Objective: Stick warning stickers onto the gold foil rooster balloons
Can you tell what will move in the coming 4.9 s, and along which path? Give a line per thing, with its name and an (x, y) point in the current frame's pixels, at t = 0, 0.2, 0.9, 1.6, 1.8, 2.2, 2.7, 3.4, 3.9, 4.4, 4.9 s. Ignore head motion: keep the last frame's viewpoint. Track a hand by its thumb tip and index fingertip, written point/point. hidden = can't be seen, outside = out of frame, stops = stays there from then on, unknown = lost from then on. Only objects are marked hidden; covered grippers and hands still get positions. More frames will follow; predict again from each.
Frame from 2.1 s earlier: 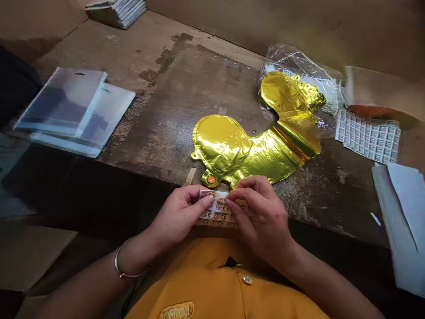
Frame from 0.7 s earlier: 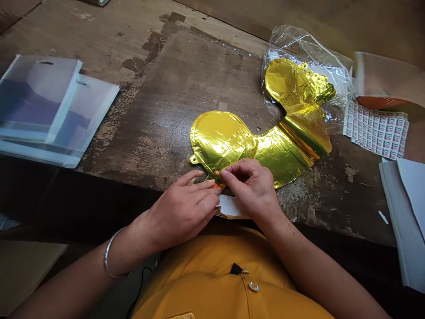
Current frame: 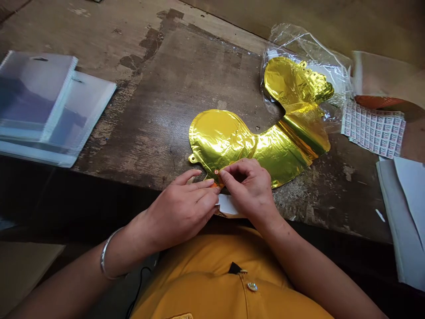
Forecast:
sheet of CE warning stickers: (227, 206) (226, 206) (227, 235) (233, 226) (221, 218) (222, 216) (223, 215) (235, 234) (223, 235) stops
gold foil rooster balloon: (262, 152) (262, 152) (262, 152) (261, 149) (259, 147) (267, 110) (302, 98) (300, 88) stops
left hand: (216, 204)/(218, 201) (216, 204)/(219, 201) (197, 236)/(207, 238) (216, 212)/(217, 215) (221, 204)/(220, 205) (218, 200)/(217, 204) (219, 199)/(219, 203) (225, 217)/(218, 217) (225, 216)/(220, 220) (224, 216)/(217, 217) (224, 215)/(216, 219)
right hand: (223, 171)/(223, 176) (219, 172)/(223, 178) (226, 194)/(211, 186) (234, 154)/(240, 169) (240, 155)/(242, 162) (296, 118)/(291, 120) (354, 85)/(345, 77) (254, 212)/(248, 199) (231, 212)/(227, 213) (233, 210)/(228, 205) (231, 221)/(224, 215)

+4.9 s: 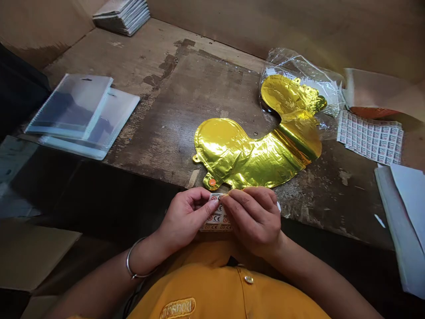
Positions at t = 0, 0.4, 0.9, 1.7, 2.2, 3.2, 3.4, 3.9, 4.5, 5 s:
sheet of CE warning stickers: (219, 216) (218, 214) (216, 205) (214, 203) (213, 204) (215, 205) (214, 205) (216, 208) (229, 208) (226, 210)
gold foil rooster balloon: (256, 158) (256, 158) (256, 158) (256, 158) (256, 158) (256, 158) (256, 158) (256, 158) (262, 149) (264, 149)
small warning sticker: (216, 197) (217, 202) (228, 172) (218, 172) (217, 172) (217, 174) (215, 173) (218, 173) hidden hidden
left hand: (221, 202)/(215, 207) (223, 203)/(218, 204) (205, 194)/(212, 194) (205, 194)/(210, 194) (205, 194)/(210, 195) (206, 194)/(211, 196) (205, 194)/(212, 196) (199, 199)/(205, 201) (211, 192)/(214, 194) (219, 197)/(217, 201)
right hand: (228, 207)/(221, 201) (226, 206)/(222, 209) (228, 167)/(231, 172) (221, 170)/(224, 176) (220, 170)/(222, 176) (227, 173)/(232, 167) (222, 167)/(225, 160) (226, 189)/(216, 180) (231, 164)/(239, 174) (243, 150)/(240, 165)

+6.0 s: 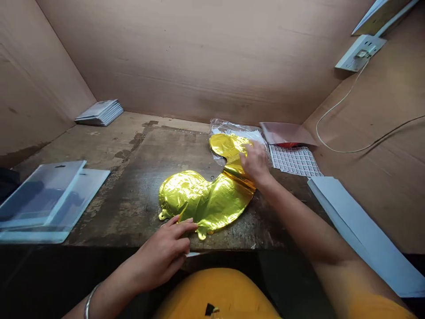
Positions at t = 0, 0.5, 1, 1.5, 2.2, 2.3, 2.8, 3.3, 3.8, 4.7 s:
sheet of CE warning stickers: (191, 256) (205, 274) (207, 265) (210, 265) (214, 284) (210, 280) (215, 278) (214, 271) (208, 276) (200, 279)
left hand: (182, 248)/(184, 256) (172, 245)/(171, 249) (177, 252)/(172, 269) (177, 251)/(179, 258) (196, 272)/(198, 268) (192, 263)/(191, 257) (190, 259)/(188, 267) (190, 263)/(189, 259) (178, 257)/(174, 263) (204, 262)/(202, 265)
right hand: (241, 155)/(240, 149) (256, 237)/(243, 241) (233, 244)/(235, 243) (241, 239)/(242, 245) (237, 259)/(237, 264) (237, 257)/(238, 256) (237, 256)/(244, 262) (233, 256)/(240, 262) (235, 254)/(237, 259) (213, 257)/(214, 261)

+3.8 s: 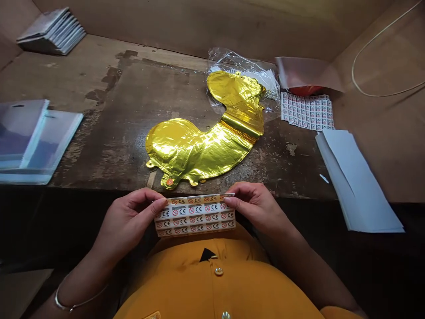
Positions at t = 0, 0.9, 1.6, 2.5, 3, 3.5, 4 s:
sheet of CE warning stickers: (195, 215) (188, 217) (169, 227) (168, 226) (168, 226) (169, 228) (168, 230)
left hand: (166, 200)/(163, 205) (192, 204)/(190, 207) (188, 198)/(188, 205) (187, 197)/(186, 205) (187, 198)/(185, 205) (188, 200)/(187, 208) (189, 200)/(188, 208)
right hand: (225, 197)/(226, 202) (201, 200)/(203, 204) (199, 195)/(190, 194) (197, 197)/(188, 195) (194, 195)/(185, 190) (197, 193)/(193, 190) (197, 191)/(195, 190)

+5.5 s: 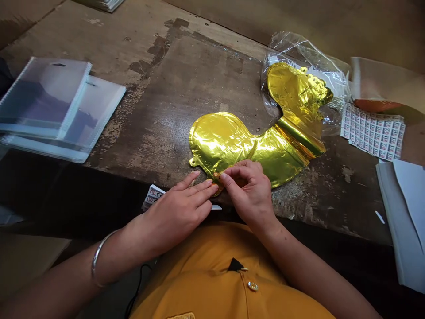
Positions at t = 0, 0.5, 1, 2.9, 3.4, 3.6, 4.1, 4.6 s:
sheet of CE warning stickers: (179, 204) (179, 204) (178, 203) (209, 205) (219, 227) (220, 215) (207, 232) (202, 245)
gold foil rooster balloon: (258, 152) (258, 152) (258, 152) (304, 102) (301, 92) stops
left hand: (206, 207)/(209, 208) (207, 207)/(209, 208) (206, 204)/(209, 208) (215, 198)/(211, 204) (229, 203)/(225, 206) (217, 210)/(213, 204) (213, 217)/(212, 216) (217, 218)/(213, 223)
right hand: (223, 174)/(223, 177) (223, 172)/(223, 177) (235, 158)/(239, 158) (356, 61)/(358, 55) (236, 211)/(237, 211) (237, 209)/(240, 216) (234, 220)/(234, 220) (240, 211)/(238, 203)

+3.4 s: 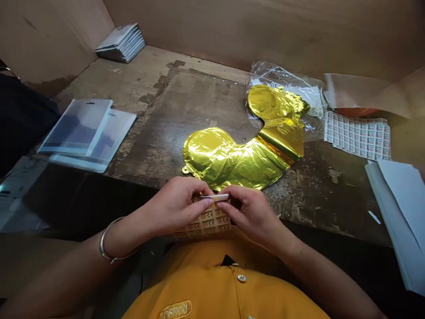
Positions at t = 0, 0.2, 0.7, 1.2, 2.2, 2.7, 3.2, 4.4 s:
sheet of CE warning stickers: (205, 219) (207, 210) (196, 224) (191, 235) (186, 244) (186, 242) (201, 204) (204, 208)
small warning sticker: hidden hidden hidden (209, 206) (208, 210) (206, 209) (232, 184) (206, 180)
left hand: (212, 199)/(212, 203) (203, 205)/(202, 202) (200, 211)/(201, 212) (204, 212)/(201, 218) (208, 217)/(204, 223) (207, 214)/(201, 222) (194, 204)/(196, 208) (196, 205)/(199, 209)
right hand: (219, 206)/(220, 206) (221, 205)/(225, 212) (218, 213)/(220, 216) (223, 206)/(223, 200) (220, 222)/(209, 218) (219, 218)/(210, 213) (231, 185)/(231, 187) (212, 178)/(213, 182)

